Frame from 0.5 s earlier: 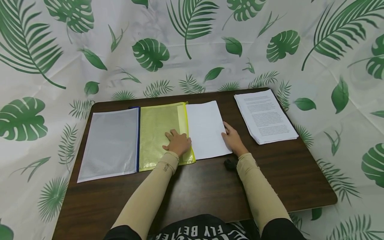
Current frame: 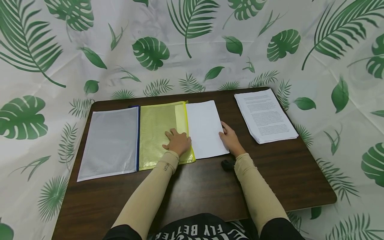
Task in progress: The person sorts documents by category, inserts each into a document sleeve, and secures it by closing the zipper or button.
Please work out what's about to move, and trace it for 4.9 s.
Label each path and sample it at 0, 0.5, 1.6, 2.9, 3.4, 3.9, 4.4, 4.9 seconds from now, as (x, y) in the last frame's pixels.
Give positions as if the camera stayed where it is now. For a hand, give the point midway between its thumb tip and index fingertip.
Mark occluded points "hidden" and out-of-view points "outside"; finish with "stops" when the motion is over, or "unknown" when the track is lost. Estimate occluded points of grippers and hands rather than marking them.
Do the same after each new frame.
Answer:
blank white paper sheet: (200, 130) (200, 130) (195, 131) (195, 131) (194, 131) (191, 130) (189, 130) (186, 131)
right hand: (222, 126) (221, 127) (216, 129) (217, 128) (217, 128) (213, 128) (211, 128) (209, 128)

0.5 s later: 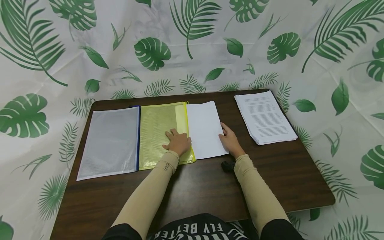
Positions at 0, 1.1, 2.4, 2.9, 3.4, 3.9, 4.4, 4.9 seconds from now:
blank white paper sheet: (200, 131) (195, 131) (195, 131) (195, 131) (191, 130) (190, 131) (186, 131) (186, 131)
right hand: (222, 127) (217, 130) (217, 129) (217, 129) (213, 129) (211, 129) stops

